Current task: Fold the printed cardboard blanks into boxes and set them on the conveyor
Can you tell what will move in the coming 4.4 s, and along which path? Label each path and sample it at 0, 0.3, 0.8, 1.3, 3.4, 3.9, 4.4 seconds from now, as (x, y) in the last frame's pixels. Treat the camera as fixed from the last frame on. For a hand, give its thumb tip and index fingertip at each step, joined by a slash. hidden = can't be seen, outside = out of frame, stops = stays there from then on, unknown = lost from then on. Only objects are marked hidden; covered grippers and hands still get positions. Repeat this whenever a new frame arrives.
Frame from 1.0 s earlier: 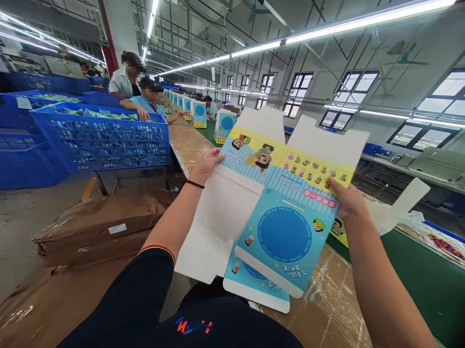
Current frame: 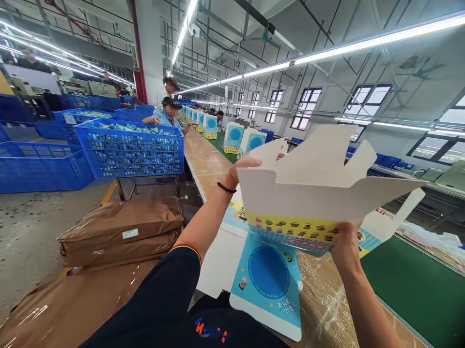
blue and yellow printed cardboard box: (314, 200) (322, 205) (323, 219) (285, 222) hidden (419, 260) (419, 260)
blue and yellow printed cardboard box: (251, 261) (251, 261) (251, 261) (251, 261) (251, 261) (253, 238) (261, 227)

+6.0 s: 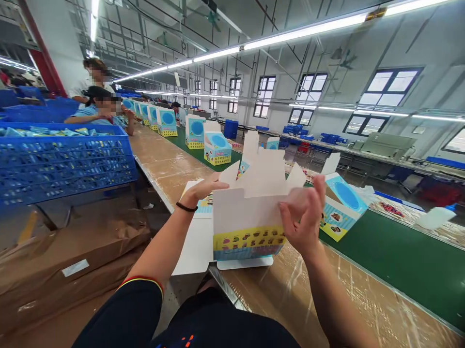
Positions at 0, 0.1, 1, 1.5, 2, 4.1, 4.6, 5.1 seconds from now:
blue and yellow printed cardboard box: (253, 213) (252, 218) (258, 217) (257, 219) (258, 222) (391, 224) (312, 211) (312, 211)
blue and yellow printed cardboard box: (200, 227) (200, 227) (200, 227) (200, 227) (200, 227) (200, 227) (224, 212) (213, 214)
left hand: (233, 185)/(239, 173) (238, 192)/(245, 179) (242, 201)/(236, 186) (243, 199)/(240, 199) (252, 206)/(249, 192) unknown
right hand: (275, 201)/(288, 177) (266, 199)/(263, 194) (303, 185)/(307, 174) (266, 203)/(263, 203) (261, 216)/(261, 189) (364, 215)/(362, 211) (251, 212)/(255, 217) (261, 207)/(261, 208)

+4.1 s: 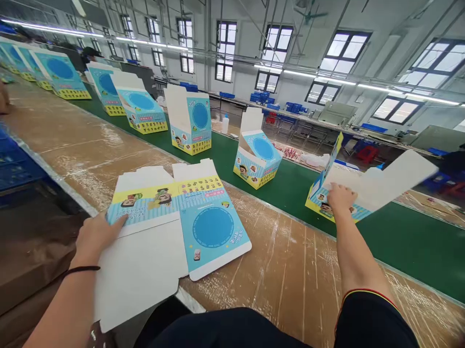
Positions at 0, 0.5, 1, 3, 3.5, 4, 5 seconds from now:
blue and yellow printed cardboard box: (349, 193) (284, 203) stops
blue and yellow printed cardboard box: (178, 224) (186, 219) (188, 216) (195, 203) (217, 107) (214, 163) (200, 197)
right hand: (323, 183)/(321, 179) (221, 195)/(226, 200) (230, 190)/(231, 190) (212, 154)/(216, 158) unknown

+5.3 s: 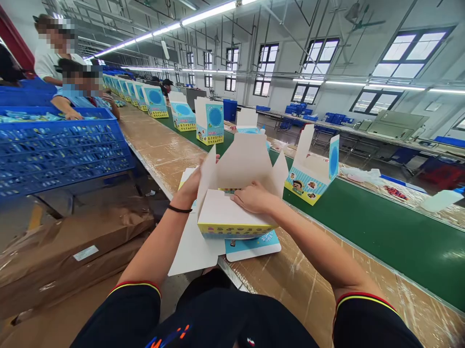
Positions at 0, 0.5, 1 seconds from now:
left hand: (212, 159)/(221, 157) (228, 182)/(223, 164) (222, 176)/(225, 176)
right hand: (231, 196)/(235, 203) (283, 161)/(278, 149) (258, 177)/(253, 179)

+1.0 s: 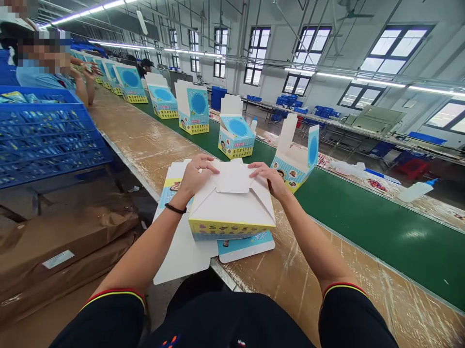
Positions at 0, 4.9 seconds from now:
blue and yellow printed cardboard box: (232, 201) (338, 189)
blue and yellow printed cardboard box: (211, 246) (221, 152)
left hand: (213, 172)/(216, 172) (150, 107)/(161, 74)
right hand: (251, 173)/(246, 174) (282, 208)/(262, 164)

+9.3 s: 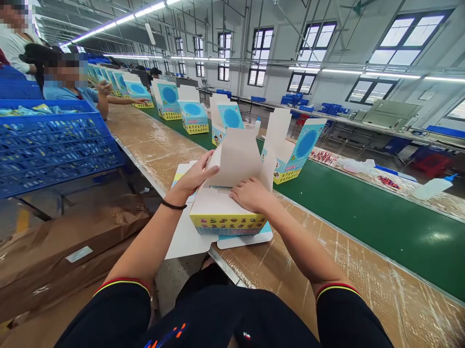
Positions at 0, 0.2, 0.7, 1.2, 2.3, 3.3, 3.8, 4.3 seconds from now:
blue and yellow printed cardboard box: (232, 193) (234, 194) (235, 196) (233, 199) (218, 195) (236, 219) (344, 176) (347, 190)
left hand: (219, 164)/(222, 150) (200, 149)/(225, 151) (220, 175)/(217, 157) (214, 171)/(221, 163) (210, 169)/(206, 158) (183, 194)/(187, 195) (171, 205)/(168, 205) (172, 201)/(168, 206)
right hand: (230, 193)/(232, 196) (232, 194)/(234, 199) (278, 164)/(265, 153) (248, 178)/(246, 167) (258, 192)/(255, 199) (288, 228)/(288, 220) (346, 185)/(346, 193) (279, 185)/(284, 191)

